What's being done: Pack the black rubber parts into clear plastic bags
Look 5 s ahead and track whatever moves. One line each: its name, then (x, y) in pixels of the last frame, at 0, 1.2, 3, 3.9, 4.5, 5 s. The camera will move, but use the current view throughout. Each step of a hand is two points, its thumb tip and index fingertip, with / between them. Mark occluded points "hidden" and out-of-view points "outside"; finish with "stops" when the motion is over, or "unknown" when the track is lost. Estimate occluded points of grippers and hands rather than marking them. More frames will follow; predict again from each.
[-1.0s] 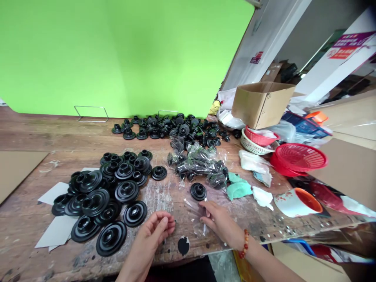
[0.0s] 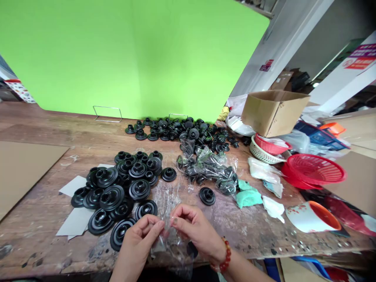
clear plastic bag: (174, 246) (168, 236) (162, 246) (167, 228) (164, 237) (169, 224)
black rubber disc: (169, 174) (173, 203) (162, 234) (167, 230) (169, 235) (169, 226)
left hand: (166, 221)/(162, 230) (172, 222)/(178, 222) (161, 212)/(159, 211) (159, 210)/(158, 202) (177, 261)/(179, 216) (181, 227)/(169, 199)
right hand: (168, 222)/(173, 227) (173, 203)/(173, 201) (172, 224)/(175, 223) (174, 249)/(183, 245) (181, 250)/(190, 243) (177, 227)/(184, 223)

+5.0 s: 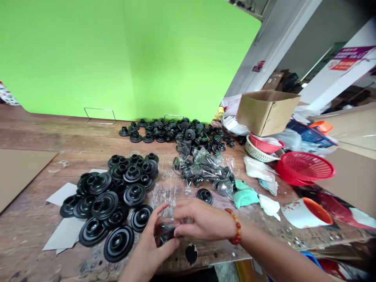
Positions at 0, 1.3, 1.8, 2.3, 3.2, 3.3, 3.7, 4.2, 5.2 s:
stack of clear plastic bags: (259, 169) (259, 169) hidden hidden (199, 220) (199, 220) (193, 220) stops
clear plastic bag: hidden hidden hidden hidden hidden hidden (213, 237) (166, 253) (141, 256)

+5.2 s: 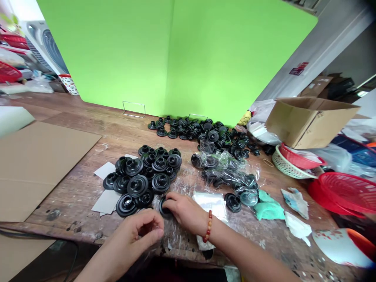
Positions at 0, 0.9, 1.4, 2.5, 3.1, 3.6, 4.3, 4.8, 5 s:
clear plastic bag: (169, 233) (186, 240) (185, 253) (196, 172) stops
black rubber disc: (166, 207) (185, 220) (184, 234) (193, 172) stops
clear plastic bag: hidden hidden hidden hidden hidden hidden (203, 225) (187, 238) (179, 237)
left hand: (164, 228)/(160, 237) (188, 209)/(185, 216) (189, 212)/(185, 217) (186, 211)/(184, 211) (207, 240)/(204, 235) (206, 240)/(204, 234) (204, 244)/(202, 216) (187, 223)/(182, 240) (178, 216)/(176, 223)
right hand: (171, 207)/(162, 208) (195, 207)/(195, 212) (200, 218)/(201, 219) (217, 201)/(218, 205) (214, 224)/(216, 231) (214, 218)/(215, 224) (217, 241)/(214, 245) (185, 230)/(183, 205) (179, 217)/(183, 220)

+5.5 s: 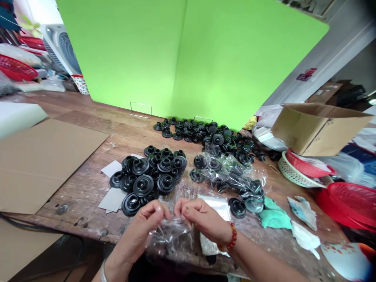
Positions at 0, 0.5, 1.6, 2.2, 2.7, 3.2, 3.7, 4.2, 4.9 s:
clear plastic bag: (172, 240) (170, 236) (194, 219) (196, 227) (199, 240) (196, 237) (195, 242) (221, 171) hidden
black rubber disc: (166, 183) (166, 183) (191, 195) (194, 201) (191, 211) (186, 221) (190, 242) (216, 173) hidden
left hand: (163, 212)/(160, 222) (154, 202)/(152, 211) (195, 221)/(201, 224) (196, 224)/(202, 227) (191, 211)/(192, 215) (188, 208)/(188, 206) (187, 215)/(185, 223) (195, 219)/(193, 209) (206, 240)/(206, 234)
right hand: (182, 209)/(188, 232) (177, 190)/(177, 208) (200, 185)/(201, 195) (207, 192)/(208, 203) (196, 202)/(200, 207) (196, 219)/(202, 223) (201, 237)/(203, 235) (230, 170)/(232, 175) (217, 221)/(216, 228)

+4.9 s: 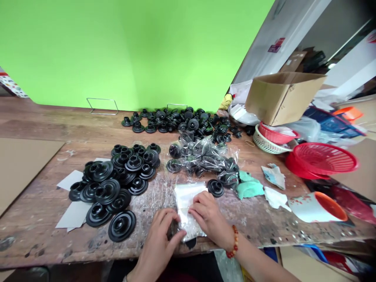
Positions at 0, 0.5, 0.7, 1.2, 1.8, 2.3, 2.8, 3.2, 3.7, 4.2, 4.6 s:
clear plastic bag: hidden hidden (181, 224) (150, 239) (148, 234) (147, 219) (150, 219) (153, 220) (157, 222) (167, 242) (158, 238)
black rubber disc: (150, 157) (150, 157) (150, 157) (150, 157) (150, 157) (150, 157) (150, 157) (158, 163) (151, 185) (164, 210) (158, 210)
left hand: (181, 229)/(181, 223) (181, 230)/(181, 220) (179, 229)/(181, 221) (158, 216)/(160, 214) (141, 210)/(142, 218) (135, 212)/(136, 220) (141, 212)/(145, 212) (141, 213)/(146, 214) (154, 211)/(163, 209) (160, 207)/(158, 212) (152, 202)/(152, 204)
right hand: (191, 208)/(191, 214) (190, 211)/(190, 219) (190, 230)/(191, 239) (151, 258)/(151, 257) (147, 207)/(146, 214) (147, 175)/(144, 183) (155, 160)/(142, 155) (159, 161)/(156, 163) (153, 177)/(155, 181) (156, 198)/(161, 202) (165, 212)/(168, 213)

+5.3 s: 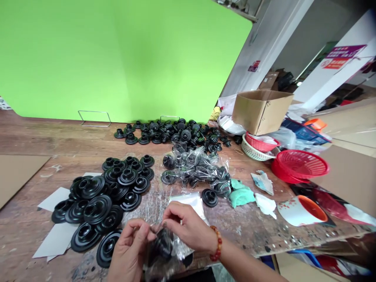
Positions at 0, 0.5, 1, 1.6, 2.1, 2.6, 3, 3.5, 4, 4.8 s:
clear plastic bag: (164, 252) (184, 178) (192, 162) hidden hidden hidden hidden hidden hidden hidden
black rubber disc: (162, 244) (183, 182) (190, 164) hidden hidden hidden hidden hidden hidden hidden
clear plastic bag: hidden hidden hidden hidden (163, 261) (143, 267) (137, 259) (138, 251) (144, 244) (157, 261)
black rubber disc: (140, 184) (140, 184) (140, 184) (140, 184) (140, 184) (140, 184) (140, 184) (140, 184) (141, 193) (154, 213)
left hand: (149, 224)/(147, 231) (142, 217)/(135, 214) (161, 230)/(158, 228) (170, 236)/(171, 235) (157, 230)/(172, 230) (150, 242)/(143, 253) (134, 232)/(137, 243) (130, 234)/(131, 243) (143, 238)/(150, 238) (150, 227)/(152, 231)
right hand: (162, 225)/(165, 228) (193, 161)/(191, 169) (195, 162)/(193, 161) (185, 221)/(187, 227) outside (147, 262)/(144, 230) (137, 226)/(144, 238) (142, 187)/(137, 186) (142, 188)/(142, 188) (156, 206)/(162, 210)

